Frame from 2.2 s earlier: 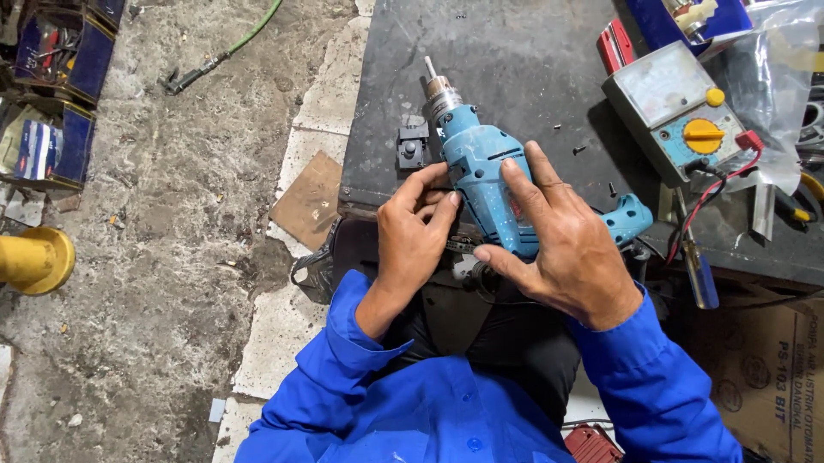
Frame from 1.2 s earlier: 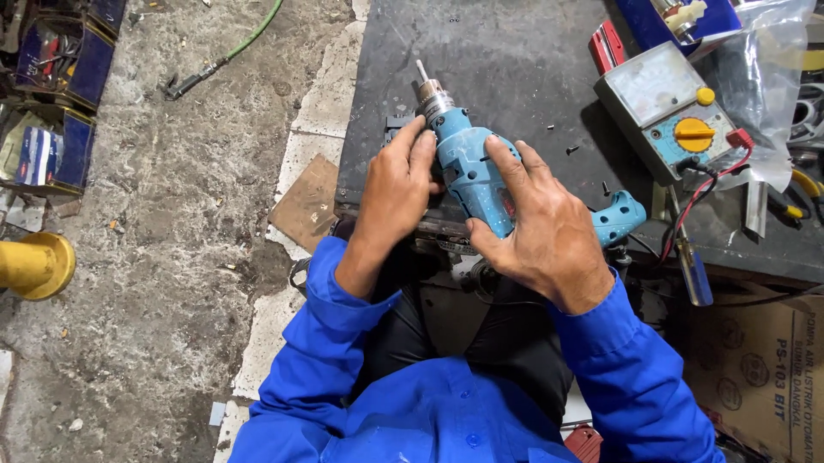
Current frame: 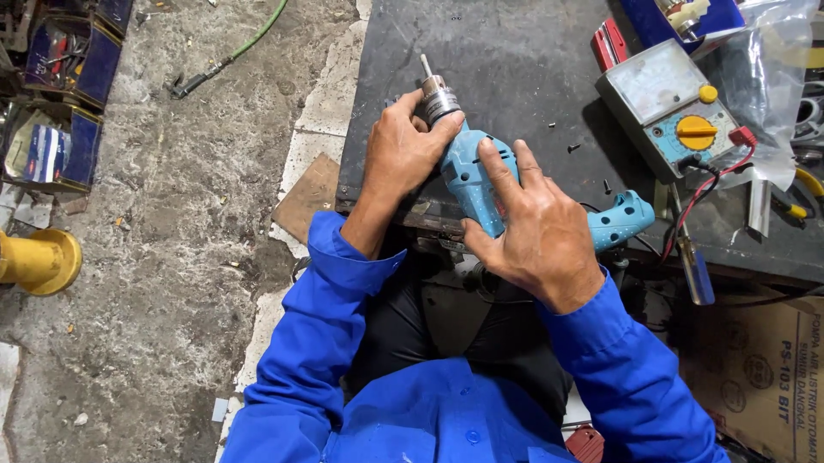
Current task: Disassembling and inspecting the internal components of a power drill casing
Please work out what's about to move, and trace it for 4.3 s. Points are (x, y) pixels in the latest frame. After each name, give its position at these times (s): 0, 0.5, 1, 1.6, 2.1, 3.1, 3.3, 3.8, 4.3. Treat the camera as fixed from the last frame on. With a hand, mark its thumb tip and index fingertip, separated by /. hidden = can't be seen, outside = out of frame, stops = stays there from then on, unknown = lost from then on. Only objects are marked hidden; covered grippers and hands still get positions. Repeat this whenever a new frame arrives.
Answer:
light blue power drill: (487, 193) (491, 195) (492, 194) (490, 192) (501, 198) (480, 197) (473, 196) (460, 189) (454, 185)
left hand: (457, 118)/(442, 96) (461, 114)/(441, 93) (466, 112)/(441, 95) (465, 112)/(447, 97) (473, 133)/(423, 89) (462, 220)/(422, 171) (438, 274)/(424, 262) (436, 236)/(453, 237) (431, 218)/(432, 247)
right hand: (466, 227)/(484, 142) (482, 289)/(504, 178) (493, 262)/(508, 193) (493, 248)/(505, 194) (527, 266)/(551, 214) (509, 319)/(524, 248) (486, 320)/(515, 246) (443, 335)/(478, 274) (489, 307)/(468, 271)

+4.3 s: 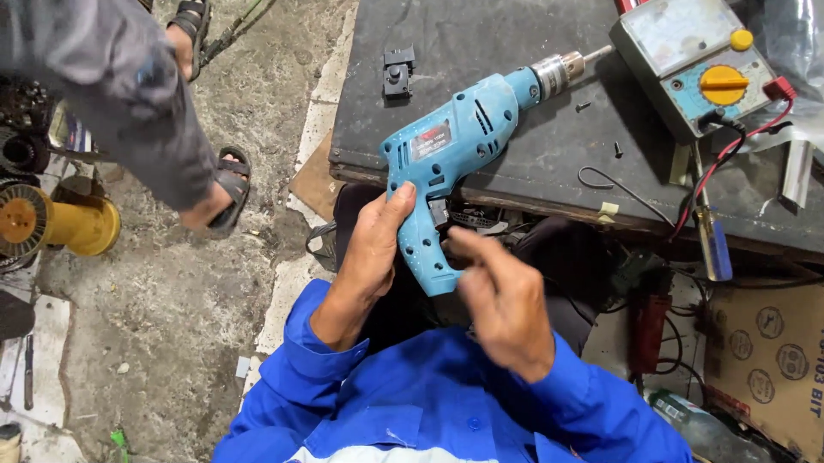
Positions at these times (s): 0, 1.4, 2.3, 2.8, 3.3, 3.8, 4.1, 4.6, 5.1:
light blue power drill: (440, 143) (439, 141) (439, 141) (436, 145) (433, 144) (436, 128) (435, 122) (434, 127) (434, 136)
thin metal wire tool with looped end: (623, 189) (623, 189) (623, 189) (623, 189) (623, 189) (623, 189) (617, 182) (613, 183) (635, 160)
left hand: (415, 178)/(418, 208) (404, 181)/(428, 201) (408, 184)/(428, 202) (410, 186)/(422, 199) (404, 182)/(419, 199) (393, 187)/(412, 192) (385, 180)/(401, 158) (393, 185)/(405, 163) (403, 199)/(414, 201)
right hand: (466, 268)/(450, 232) (540, 129)/(524, 112) (448, 71)/(449, 76) (401, 89)/(452, 120) (405, 73)/(420, 76) (613, 181)/(612, 161) (636, 195)/(622, 177) (637, 196)/(624, 178) (638, 181)/(643, 164)

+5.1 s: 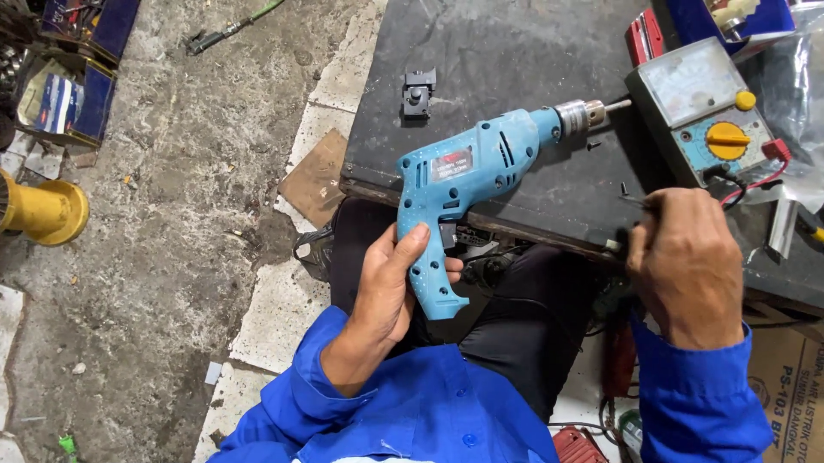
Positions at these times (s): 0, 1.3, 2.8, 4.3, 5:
thin metal wire tool with looped end: (646, 206) (482, 242) (540, 238) (484, 214) (480, 210)
left hand: (424, 228)/(431, 228) (439, 234)/(439, 244) (413, 198)/(437, 222) (420, 201)/(432, 224) (427, 216)/(430, 234)
right hand: (647, 225)/(654, 210) (475, 229)/(466, 226) (544, 268)/(524, 223) (486, 206)/(476, 211) (494, 215)/(492, 218)

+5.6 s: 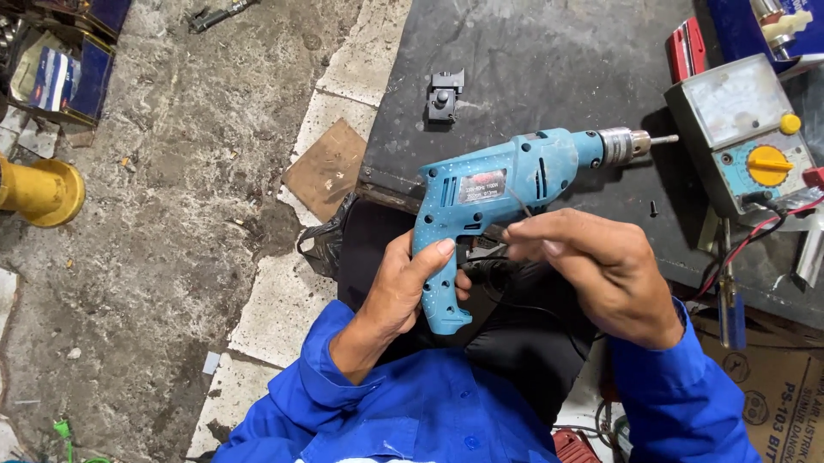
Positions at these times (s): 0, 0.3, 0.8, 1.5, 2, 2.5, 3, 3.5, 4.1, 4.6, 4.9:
light blue power drill: (488, 186) (490, 189) (489, 189) (490, 190) (490, 190) (488, 186) (486, 184) (485, 180) (497, 198) (507, 216) (512, 219)
thin metal wire tool with looped end: (532, 217) (570, 218) (547, 246) (532, 255) (528, 265) (613, 208) (648, 184) (646, 196) stops
left hand: (451, 243)/(458, 242) (457, 248)/(456, 247) (459, 247)/(454, 252) (460, 247)/(454, 254) (460, 248)/(455, 254) (449, 239)/(454, 241) (442, 234)/(454, 239) (439, 229)/(458, 244) (438, 244)/(458, 263) (465, 278)/(488, 294) (475, 309)/(500, 284)
right hand: (547, 242)/(514, 233) (565, 253)/(562, 233) (499, 235)/(498, 232) (493, 236)/(491, 237) (488, 238)/(486, 239) (597, 204)/(583, 190) (652, 201)/(654, 208) (640, 212)/(666, 184) (480, 328)/(479, 281) (487, 340)/(524, 302) (499, 349)/(535, 305)

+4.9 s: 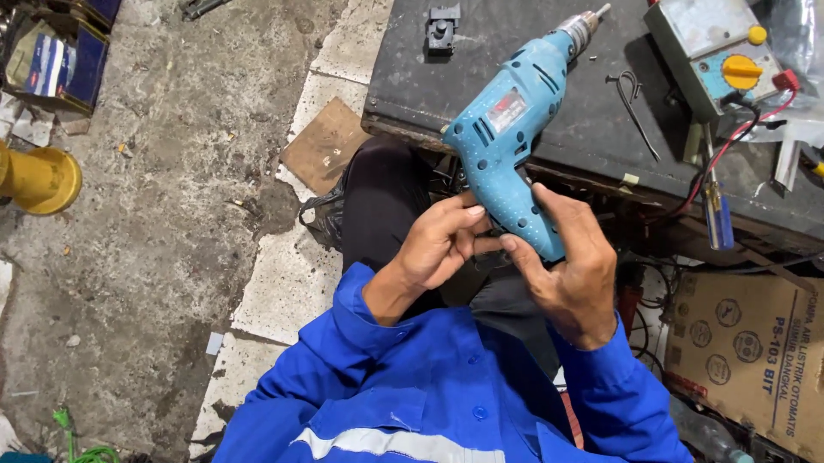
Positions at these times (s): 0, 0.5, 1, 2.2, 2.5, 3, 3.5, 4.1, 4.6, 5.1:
black power cord with rubber sleeve: hidden hidden hidden (610, 267) (613, 264) (615, 261) (619, 262) (623, 273) (626, 273) (626, 292)
left hand: (481, 212)/(503, 191) (490, 215)/(508, 193) (496, 219)/(508, 194) (537, 233)/(536, 205) (534, 229)/(533, 206) (538, 229)/(534, 207) (546, 235)/(533, 201) (534, 230)/(527, 199) stops
right hand: (507, 233)/(538, 185) (502, 238)/(538, 216) (485, 279)/(543, 235) (600, 264)/(613, 247) (599, 261)/(614, 245) (604, 256)/(611, 246) (594, 261)/(629, 250) (611, 279)/(622, 253) (609, 267)/(616, 250) (599, 273)/(601, 258)

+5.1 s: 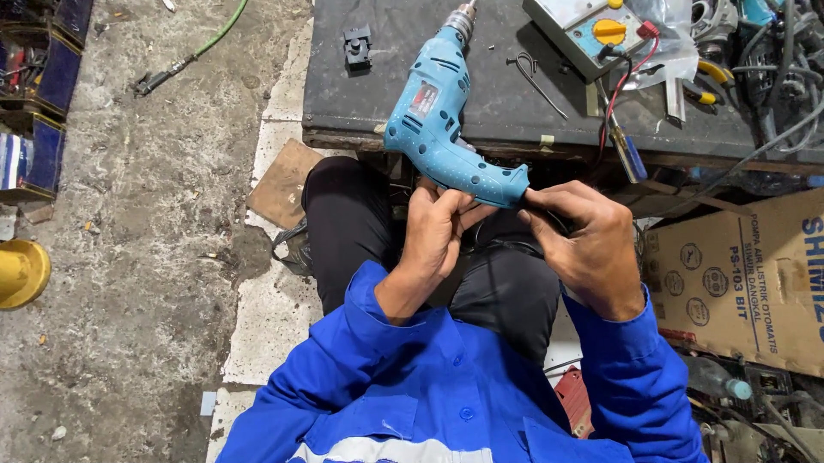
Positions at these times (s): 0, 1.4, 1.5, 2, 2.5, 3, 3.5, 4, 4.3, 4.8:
black power cord with rubber sleeve: (548, 217) (524, 215) (523, 213) (522, 208) (522, 209) (518, 215) hidden hidden hidden (531, 218)
left hand: (471, 197)/(461, 174) (471, 189)/(459, 169) (469, 191)/(458, 174) (460, 188)/(450, 184) (462, 194)/(457, 176) (464, 193)/(458, 176) (462, 188)/(458, 175) (460, 166)/(461, 165) (467, 160)/(464, 165) (463, 160)/(459, 168)
right hand: (523, 207)/(520, 193) (489, 211)/(500, 203) (490, 211)/(498, 203) (497, 201)/(499, 204) (502, 203)/(494, 202) (510, 209)/(478, 201) (511, 207)/(481, 189) (498, 213)/(481, 197) (503, 210)/(481, 198) (496, 208)/(522, 169)

